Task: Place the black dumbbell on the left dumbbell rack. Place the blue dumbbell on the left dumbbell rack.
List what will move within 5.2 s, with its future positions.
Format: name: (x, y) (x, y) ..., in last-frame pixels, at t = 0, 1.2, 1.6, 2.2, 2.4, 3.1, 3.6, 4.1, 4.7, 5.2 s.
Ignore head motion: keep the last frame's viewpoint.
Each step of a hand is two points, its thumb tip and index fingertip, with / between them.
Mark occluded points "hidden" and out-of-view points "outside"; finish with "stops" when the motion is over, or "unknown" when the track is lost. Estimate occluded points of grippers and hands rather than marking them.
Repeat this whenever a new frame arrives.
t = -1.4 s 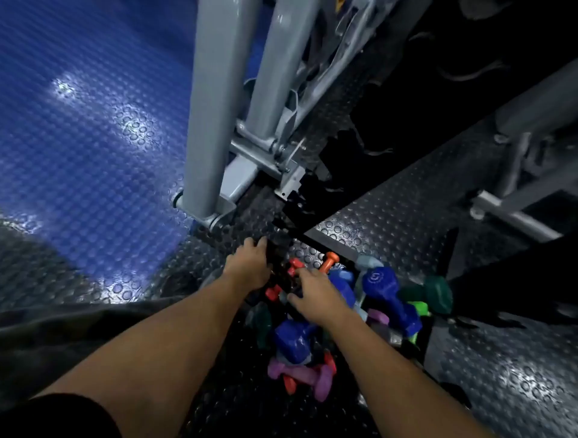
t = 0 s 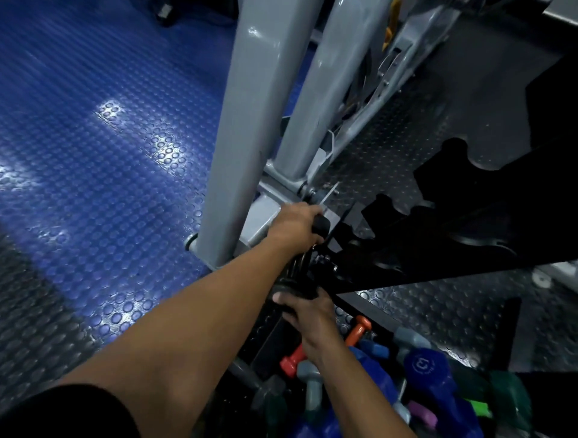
black dumbbell: (304, 259) (316, 263) (317, 262) (323, 260) (323, 260) (323, 260) (323, 260) (323, 260) (323, 260) hidden
dark blue dumbbell: (354, 393) (354, 393) (354, 393) (354, 393) (354, 393) (344, 410) (344, 400) (322, 341) (320, 263) (338, 236)
left hand: (322, 239)/(321, 215) (320, 216)/(322, 211) (330, 217)/(324, 229) (306, 264)/(302, 255) (297, 318)/(284, 298) outside/(323, 400) outside/(312, 394) (281, 324)/(320, 290) (316, 214)/(329, 204) (347, 195)/(355, 186)
right hand: (274, 300)/(297, 281) (304, 293)/(301, 287) (307, 288)/(290, 288) (308, 333)/(325, 304) (369, 368)/(376, 345) (365, 392)/(378, 361) (371, 390)/(387, 377) (344, 376)/(342, 369) (334, 311)/(316, 307) (352, 283)/(319, 280)

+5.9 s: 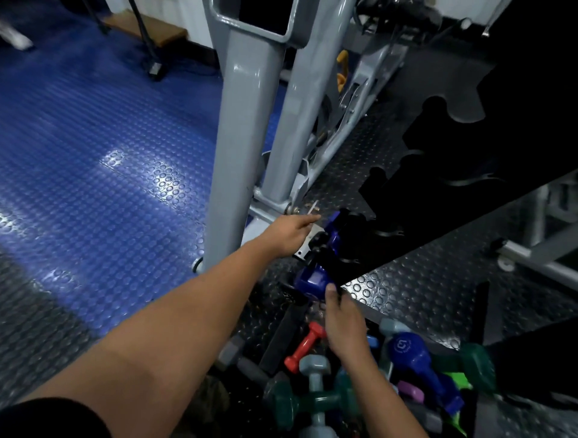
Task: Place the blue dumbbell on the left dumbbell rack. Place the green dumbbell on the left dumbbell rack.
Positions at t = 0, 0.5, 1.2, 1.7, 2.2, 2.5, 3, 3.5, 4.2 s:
dark blue dumbbell: (324, 254) (316, 260) (323, 279) stops
dark green dumbbell: (314, 402) (314, 402) (314, 402) (314, 402) (314, 402) (314, 402) (317, 405) (318, 402) (312, 364)
left hand: (309, 224)/(318, 216) (301, 308)/(291, 272) (304, 318)/(298, 291) (299, 239)/(297, 238) (308, 244)/(309, 244) (293, 274)/(280, 271) (306, 437)/(296, 368) (286, 432)/(287, 388) (262, 368)/(286, 316)
right hand: (331, 282)/(330, 291) (325, 296)/(328, 274) (349, 346)/(351, 302) (333, 331)/(342, 291) (329, 335)/(335, 288) (343, 381)/(347, 336) (353, 422)/(341, 364) (358, 420)/(343, 376) (326, 419)/(346, 365)

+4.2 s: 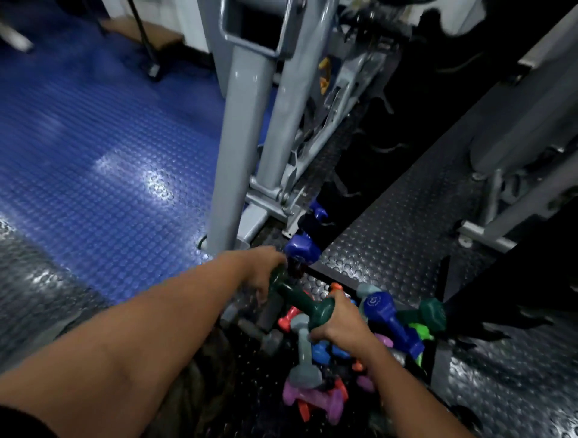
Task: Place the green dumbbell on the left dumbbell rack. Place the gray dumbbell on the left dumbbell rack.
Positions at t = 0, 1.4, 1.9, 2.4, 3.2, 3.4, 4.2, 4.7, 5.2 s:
dark green dumbbell: (299, 297) (314, 191) (324, 209) (326, 210) (321, 221) stops
left hand: (261, 306)/(279, 271) (314, 173)/(317, 152) (323, 181)/(332, 179) (312, 187)/(329, 174) (296, 231)/(299, 205) (293, 259)/(296, 226) (385, 360)/(394, 319) (367, 352)/(377, 312) (329, 367)/(337, 327)
right hand: (310, 340)/(326, 305) (299, 231)/(324, 225) (308, 241)/(318, 239) (321, 236)/(338, 225) (370, 289)/(369, 267) (377, 327)/(380, 303) (439, 386)/(446, 362) (421, 371)/(429, 350) (396, 379)/(402, 363)

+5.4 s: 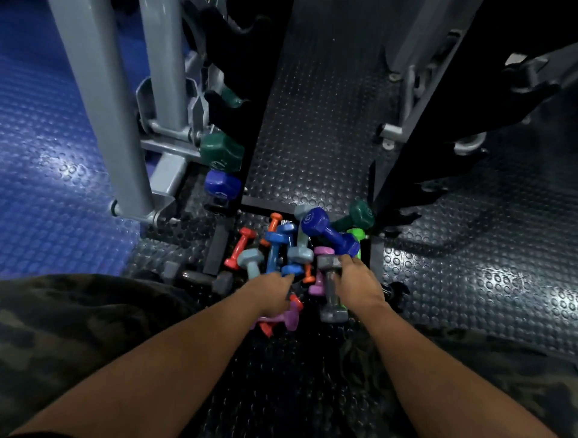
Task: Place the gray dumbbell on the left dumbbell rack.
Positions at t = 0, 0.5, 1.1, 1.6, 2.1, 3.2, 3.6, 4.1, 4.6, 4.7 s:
gray dumbbell: (331, 289) (329, 290) (325, 292) (310, 257) (280, 205) (205, 90) (205, 75) (203, 56) (218, 65) (229, 77)
left hand: (290, 303)/(289, 273) (329, 318)/(331, 301) (320, 316)/(329, 305) (288, 285)/(298, 280) (237, 231)/(239, 177) (168, 26)/(154, 9) (185, 23)/(174, 5) (203, 5)/outside (214, 7)/outside (219, 14)/outside
right hand: (334, 275)/(340, 262) (338, 269)/(333, 250) (331, 271)/(329, 251) (324, 246)/(333, 234) (300, 213)/(320, 203) (217, 137)/(234, 112) (214, 124)/(226, 81) (195, 105)/(199, 66) (213, 109)/(226, 82) (226, 120)/(242, 105)

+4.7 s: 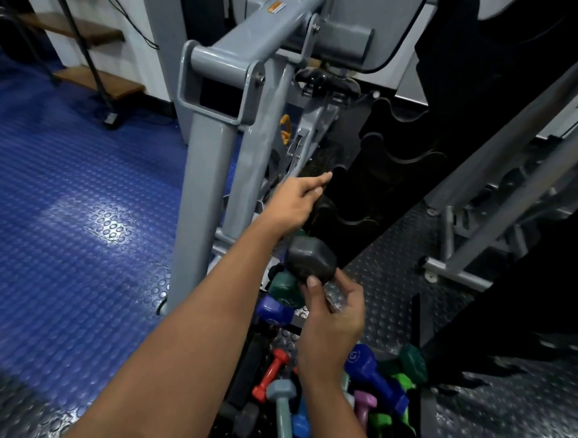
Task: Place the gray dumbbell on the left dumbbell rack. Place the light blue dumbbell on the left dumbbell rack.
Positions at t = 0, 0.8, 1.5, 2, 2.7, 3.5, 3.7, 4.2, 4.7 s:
gray dumbbell: (314, 235) (313, 261) stops
light blue dumbbell: (283, 414) (283, 414) (283, 414) (283, 414) (283, 414) (284, 426) (284, 427) (281, 421) (269, 392)
left hand: (317, 191)/(325, 176) (295, 216)/(305, 203) (267, 367)/(270, 319) (279, 405)/(286, 353) (281, 396)/(282, 367) (276, 395)/(277, 387) (278, 395)/(277, 387) (272, 382)/(269, 376) (256, 356)/(256, 340)
right hand: (314, 281)/(331, 271) (336, 296)/(337, 290) (379, 435)/(388, 398) outside/(381, 414) outside/(318, 422) outside outside outside outside

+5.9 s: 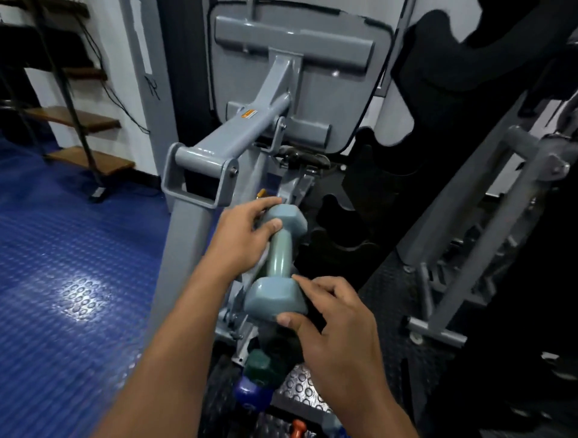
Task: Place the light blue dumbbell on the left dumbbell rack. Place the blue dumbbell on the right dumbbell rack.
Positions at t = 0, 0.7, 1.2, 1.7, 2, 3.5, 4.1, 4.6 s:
light blue dumbbell: (280, 256) (308, 286) (310, 298) (310, 300) (310, 300) (310, 300) hidden hidden
left hand: (281, 223)/(282, 200) (311, 236)/(324, 221) (299, 257)/(308, 244) (249, 363)/(243, 338) outside/(235, 415) outside outside/(365, 430) outside/(360, 431)
right hand: (283, 312)/(295, 269) (324, 319)/(341, 293) (333, 338)/(350, 308) (391, 418)/(400, 377) outside/(421, 437) outside outside outside

